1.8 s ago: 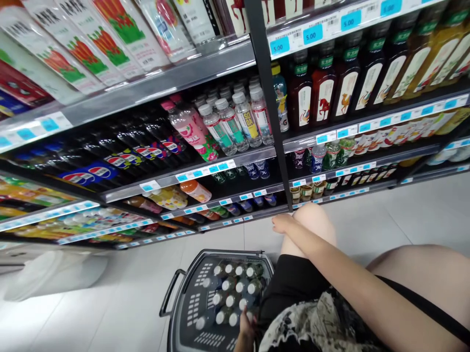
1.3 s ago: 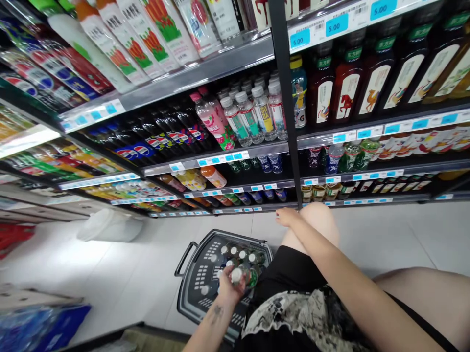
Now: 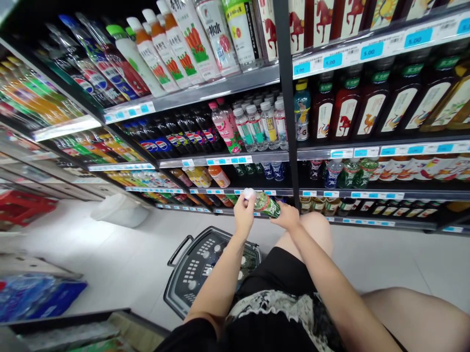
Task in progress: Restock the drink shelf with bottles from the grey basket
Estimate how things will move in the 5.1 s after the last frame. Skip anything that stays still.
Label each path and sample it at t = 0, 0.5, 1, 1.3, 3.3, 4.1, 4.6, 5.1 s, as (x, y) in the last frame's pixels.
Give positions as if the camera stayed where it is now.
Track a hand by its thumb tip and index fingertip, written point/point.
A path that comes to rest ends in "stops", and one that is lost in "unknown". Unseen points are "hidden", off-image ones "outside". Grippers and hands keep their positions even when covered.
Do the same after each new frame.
green drink bottle with white cap: (264, 204) (264, 201) (263, 210) (262, 210) (256, 173) (254, 169) stops
right hand: (272, 218)/(276, 205) (282, 208)/(283, 198) (285, 209)/(279, 201) (283, 216)/(279, 202) (271, 222)/(273, 219) (268, 223)/(271, 219) (264, 224)/(266, 221) (268, 223)/(272, 219)

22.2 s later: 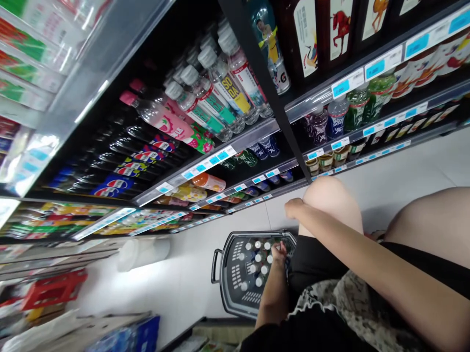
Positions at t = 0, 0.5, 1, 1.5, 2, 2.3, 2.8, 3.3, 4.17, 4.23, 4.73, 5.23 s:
green drink bottle with white cap: hidden (276, 250) (272, 215) (276, 196) (278, 203) (278, 206) (277, 209) (277, 208) (277, 208) (277, 208) (277, 210) (271, 209)
right hand: (290, 218)/(288, 212) (290, 214)/(287, 211) (278, 221)/(268, 196) (282, 214)/(275, 197) (287, 225)/(282, 216) (285, 226)/(277, 211) (284, 229)/(277, 217) (285, 230)/(279, 218) (283, 229)/(278, 217) (283, 230)/(278, 217) (284, 228)/(283, 219) (287, 221)/(280, 204)

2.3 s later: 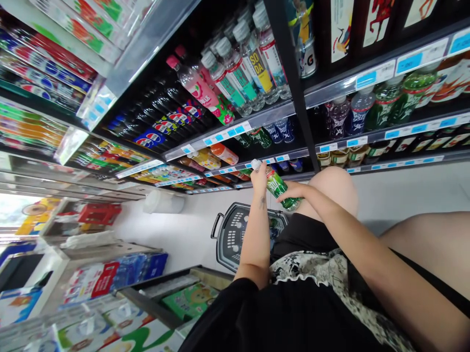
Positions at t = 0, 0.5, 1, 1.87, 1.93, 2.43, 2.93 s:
left hand: (265, 162)/(266, 166) (263, 166)/(263, 169) (263, 166)/(264, 169) (264, 165)/(264, 168) (264, 166)/(264, 168) (265, 168)/(266, 174) (261, 181)/(263, 183)

